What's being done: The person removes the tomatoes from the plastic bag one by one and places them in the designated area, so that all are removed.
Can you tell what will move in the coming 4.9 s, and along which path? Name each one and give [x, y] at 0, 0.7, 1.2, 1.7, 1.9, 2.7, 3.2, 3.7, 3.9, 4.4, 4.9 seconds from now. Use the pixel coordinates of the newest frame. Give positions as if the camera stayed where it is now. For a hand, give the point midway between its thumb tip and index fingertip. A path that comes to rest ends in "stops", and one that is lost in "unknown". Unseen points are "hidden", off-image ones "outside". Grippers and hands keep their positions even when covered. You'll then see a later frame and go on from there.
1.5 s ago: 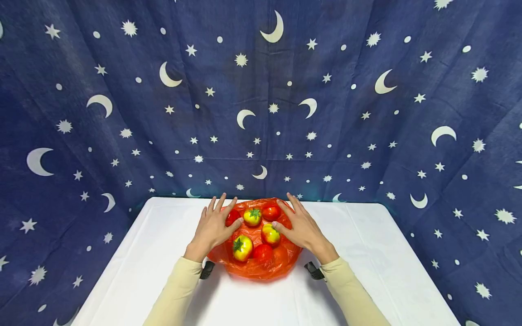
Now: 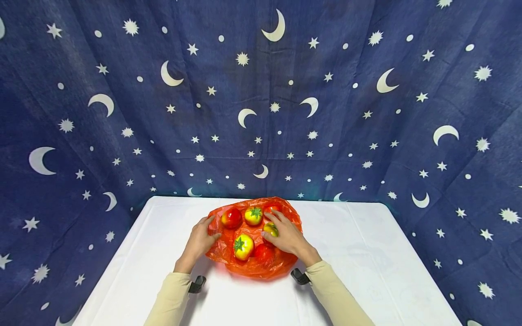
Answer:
yellow-red tomato with green stem: [271, 232] [271, 230] [270, 231] [269, 228] [269, 226] [289, 214] [302, 212] [310, 212] stops
right hand: [265, 225] [267, 227] [266, 230] [265, 226] [266, 224] [286, 213] [299, 210] [309, 209] [311, 210] stops

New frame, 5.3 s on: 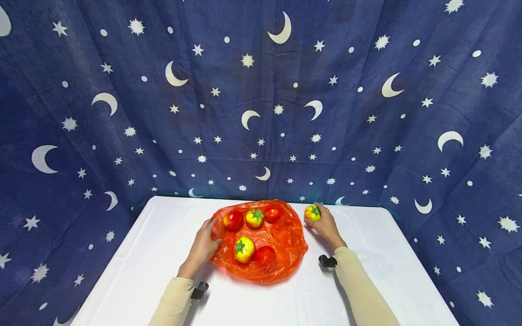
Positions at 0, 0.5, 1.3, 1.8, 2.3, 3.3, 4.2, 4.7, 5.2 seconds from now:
right hand: [313, 212] [313, 211] [307, 209] [295, 214] [277, 223] [244, 242] [239, 245] [239, 248] [240, 250]

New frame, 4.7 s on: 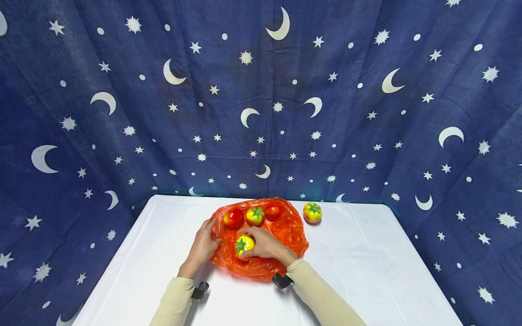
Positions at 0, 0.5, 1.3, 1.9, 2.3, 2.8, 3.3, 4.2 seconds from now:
yellow-red tomato with green stem: [245, 247] [246, 247] [249, 240] [261, 231] [270, 228] [284, 222] [297, 220] [317, 217]
right hand: [240, 246] [240, 248] [245, 239] [259, 230] [268, 226] [284, 220] [297, 217] [320, 214]

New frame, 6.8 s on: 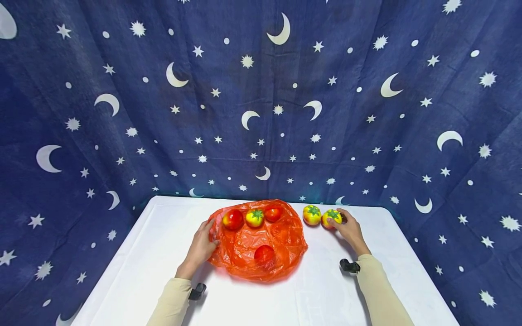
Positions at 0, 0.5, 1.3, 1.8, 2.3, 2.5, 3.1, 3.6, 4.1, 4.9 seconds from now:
right hand: [336, 214] [339, 211] [332, 204] [312, 215] [298, 226] [292, 231] [273, 236] [264, 246] [264, 248] [261, 259]

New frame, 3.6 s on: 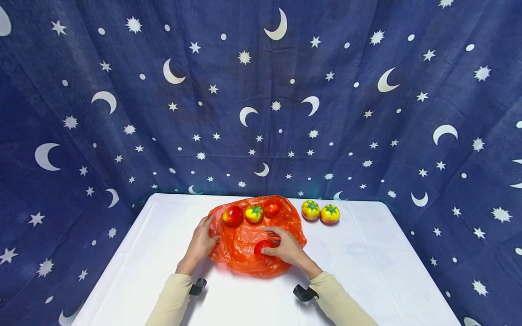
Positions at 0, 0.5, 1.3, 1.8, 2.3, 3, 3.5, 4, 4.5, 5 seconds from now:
red tomato with yellow top: [263, 251] [264, 251] [262, 254] [264, 245] [269, 237] [283, 229] [294, 227] [307, 225] [315, 226] [319, 227]
right hand: [264, 242] [264, 243] [261, 254] [264, 243] [269, 236] [285, 228] [295, 225] [308, 224] [316, 224] [321, 225]

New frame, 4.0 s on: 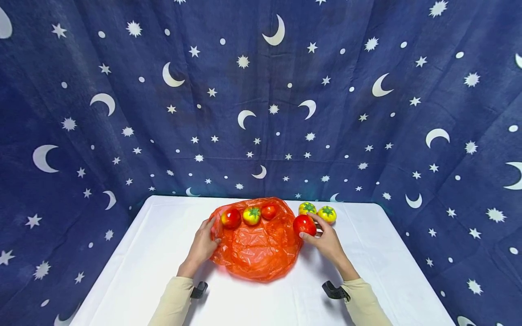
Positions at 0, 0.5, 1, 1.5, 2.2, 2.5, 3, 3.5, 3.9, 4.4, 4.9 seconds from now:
red tomato with yellow top: [304, 226] [313, 227] [316, 228] [318, 231] [318, 232] [315, 233] stops
right hand: [306, 225] [314, 225] [318, 226] [320, 229] [318, 229] [318, 226] [316, 229] stops

